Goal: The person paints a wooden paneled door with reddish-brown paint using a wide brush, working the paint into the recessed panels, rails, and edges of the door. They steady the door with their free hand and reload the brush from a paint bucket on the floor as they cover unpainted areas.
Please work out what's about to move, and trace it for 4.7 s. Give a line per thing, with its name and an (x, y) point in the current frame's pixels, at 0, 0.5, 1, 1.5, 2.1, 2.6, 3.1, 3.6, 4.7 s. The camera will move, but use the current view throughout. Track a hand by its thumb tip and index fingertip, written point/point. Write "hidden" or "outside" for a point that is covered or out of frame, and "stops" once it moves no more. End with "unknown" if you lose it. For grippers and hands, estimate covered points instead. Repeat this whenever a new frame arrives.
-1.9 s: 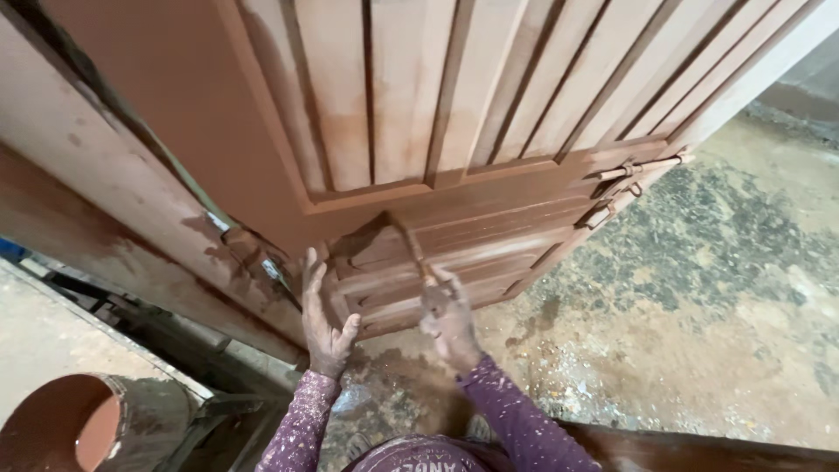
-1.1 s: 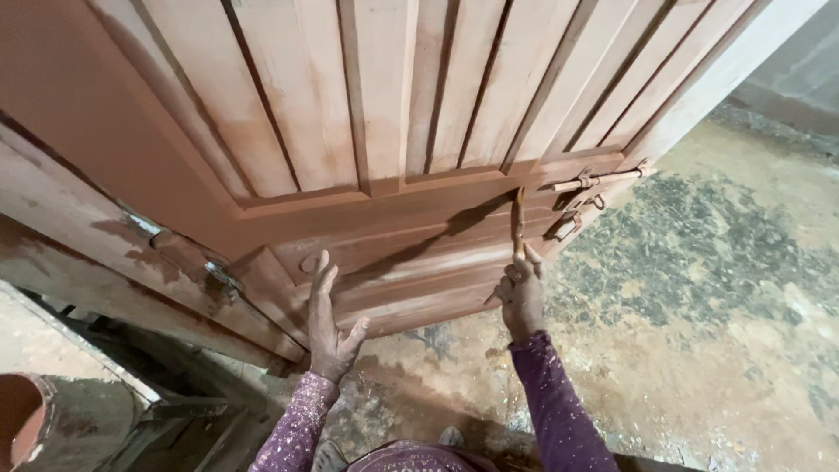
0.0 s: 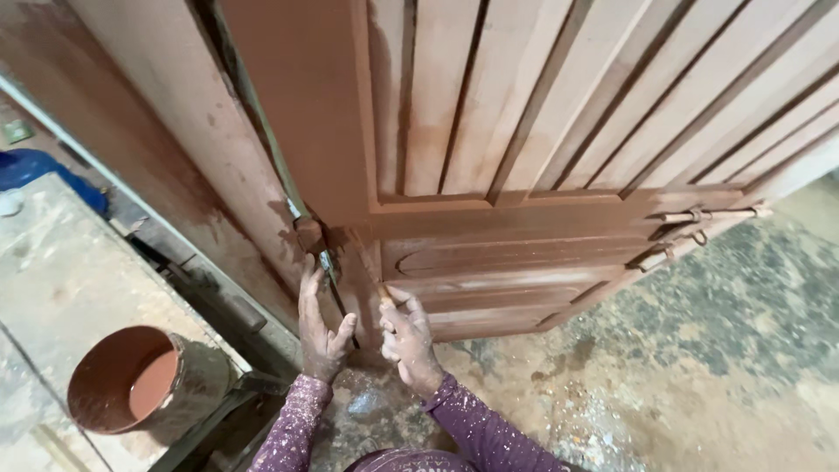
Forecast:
wide wooden-handled paintbrush: (371, 266) (543, 254) (415, 254) (346, 263) (603, 246) (500, 252) (600, 249) (622, 243) (419, 260)
left hand: (356, 313)/(320, 268) (403, 301)/(372, 253) (365, 307)/(329, 263) (342, 307)/(313, 267) (430, 301)/(403, 259) (453, 319)/(424, 277) (493, 331)/(465, 289) (486, 327)/(459, 285) (386, 313)/(364, 272)
right hand: (389, 307)/(389, 290) (559, 291)/(556, 274) (424, 299)/(427, 283) (370, 299)/(370, 280) (607, 290)/(612, 271) (502, 321)/(514, 284) (608, 288)/(610, 273) (623, 282)/(626, 264) (434, 307)/(438, 281)

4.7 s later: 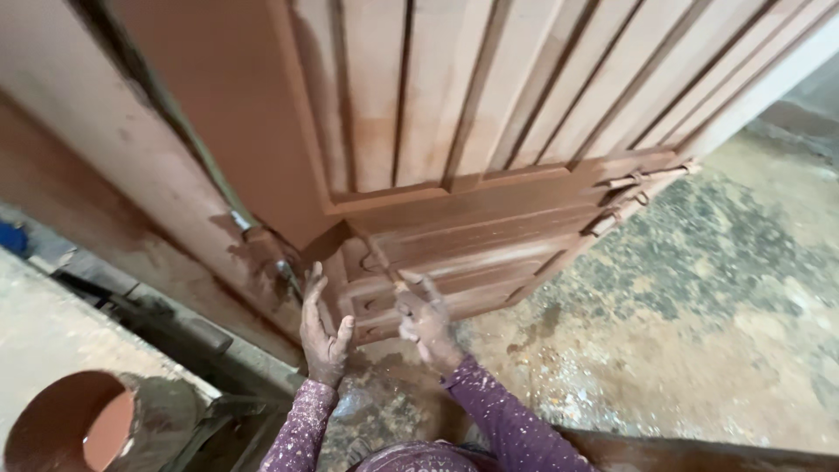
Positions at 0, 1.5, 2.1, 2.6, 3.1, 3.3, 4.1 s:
wide wooden-handled paintbrush: (380, 256) (541, 229) (472, 231) (324, 278) (463, 241) (546, 222) (587, 218)
left hand: (353, 314)/(325, 276) (499, 312)/(468, 275) (420, 316)/(383, 288) (304, 337)/(268, 315) (382, 305)/(359, 275) (410, 299)/(389, 268) (483, 293)/(460, 260)
right hand: (401, 301)/(403, 274) (554, 264)/(551, 249) (469, 275)/(475, 258) (334, 322)/(336, 299) (470, 290)/(470, 281) (545, 262)/(547, 243) (597, 247)/(596, 232)

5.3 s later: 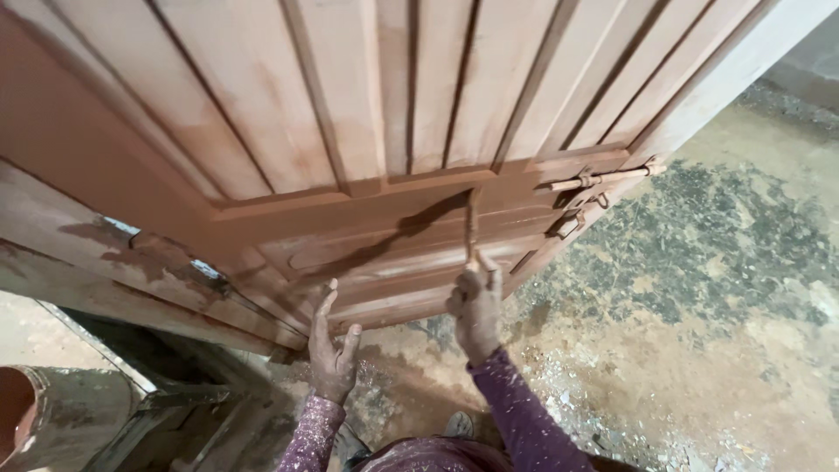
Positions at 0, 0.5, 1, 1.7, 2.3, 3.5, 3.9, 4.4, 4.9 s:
wide wooden-handled paintbrush: (472, 227) (266, 266) (386, 249) (339, 249) (378, 245) (521, 208) (521, 211) (530, 224) (526, 214)
left hand: (358, 323)/(333, 291) (246, 340)/(225, 310) (258, 320)/(258, 290) (252, 327)/(249, 303) (296, 318)/(286, 293) (453, 282)/(434, 237) (437, 285)/(420, 240) (442, 290)/(436, 277) (447, 292)/(440, 284)
right hand: (469, 271)/(477, 255) (279, 314)/(285, 298) (396, 298)/(408, 270) (335, 316)/(355, 281) (393, 300)/(396, 282) (515, 251)/(521, 236) (511, 248)/(519, 233) (510, 259)/(520, 249) (498, 244)/(512, 238)

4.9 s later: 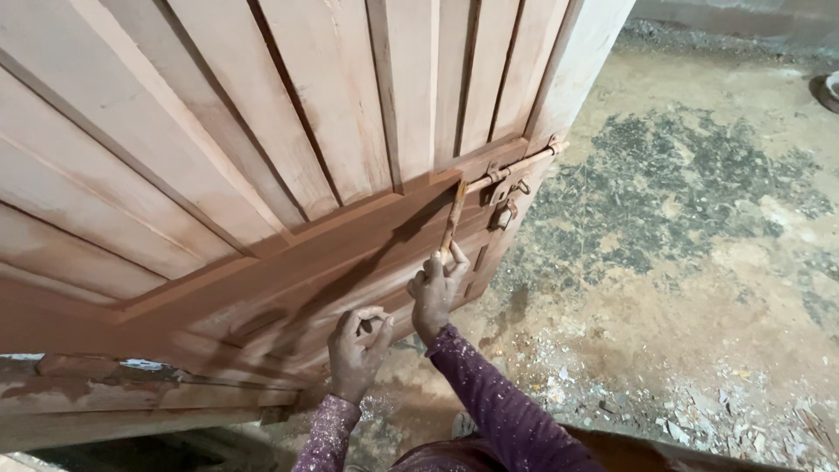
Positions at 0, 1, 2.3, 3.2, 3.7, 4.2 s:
wide wooden-handled paintbrush: (454, 219) (441, 228) (459, 201) (520, 181) (538, 175) (540, 172)
left hand: (390, 320)/(382, 313) (388, 317)/(384, 311) (386, 326)/(382, 320) (405, 320)/(400, 313) (420, 320)/(415, 311) (414, 320)/(410, 313)
right hand: (434, 256)/(448, 245) (432, 264)/(441, 250) (463, 240)/(467, 218) (524, 225)/(523, 208) (539, 214)/(547, 195) (549, 207)/(557, 185)

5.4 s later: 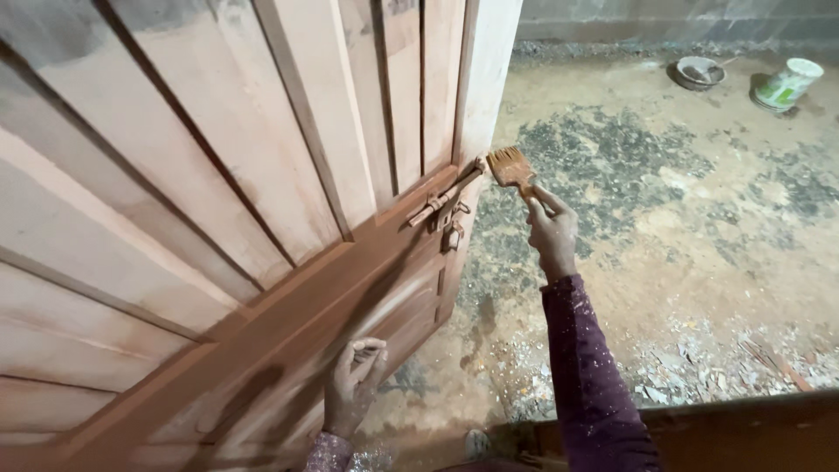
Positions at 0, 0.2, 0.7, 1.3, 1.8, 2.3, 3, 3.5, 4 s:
wide wooden-handled paintbrush: (515, 176) (462, 207) (488, 179) (475, 187) (481, 182) (496, 174) (436, 217) (527, 148) (532, 148)
left hand: (383, 352)/(378, 343) (399, 341)/(394, 327) (427, 315)/(413, 292) (446, 313)/(432, 291) (436, 322)/(421, 299) (429, 337)/(414, 310) (424, 347)/(410, 319) (428, 349)/(414, 318) (435, 343)/(419, 312)
right hand: (523, 200)/(525, 186) (503, 222)/(490, 210) (521, 205)/(514, 191) (518, 206)/(504, 194) (514, 206)/(505, 194) (519, 197)/(516, 184) (474, 230)/(463, 217) (546, 167)/(543, 155) (545, 172)/(546, 159)

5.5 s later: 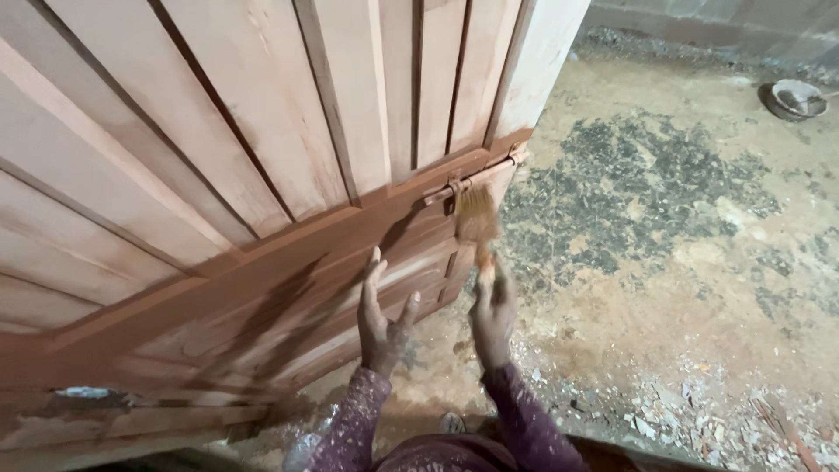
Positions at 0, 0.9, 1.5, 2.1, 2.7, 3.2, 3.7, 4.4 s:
wide wooden-handled paintbrush: (478, 226) (439, 224) (435, 219) (436, 218) (440, 226) (423, 223) (418, 226) (449, 221)
left hand: (415, 294)/(384, 260) (434, 317)/(402, 272) (439, 315)/(408, 273) (449, 308)/(415, 262) (445, 319)/(415, 271) (426, 320)/(402, 274) (406, 320)/(385, 275) (417, 318)/(395, 269)
right hand: (487, 275)/(498, 252) (444, 254)/(436, 253) (443, 252)/(436, 251) (446, 249)/(440, 256) (451, 259)/(445, 260) (435, 270)/(429, 268) (431, 277)/(426, 272) (459, 257)/(449, 256)

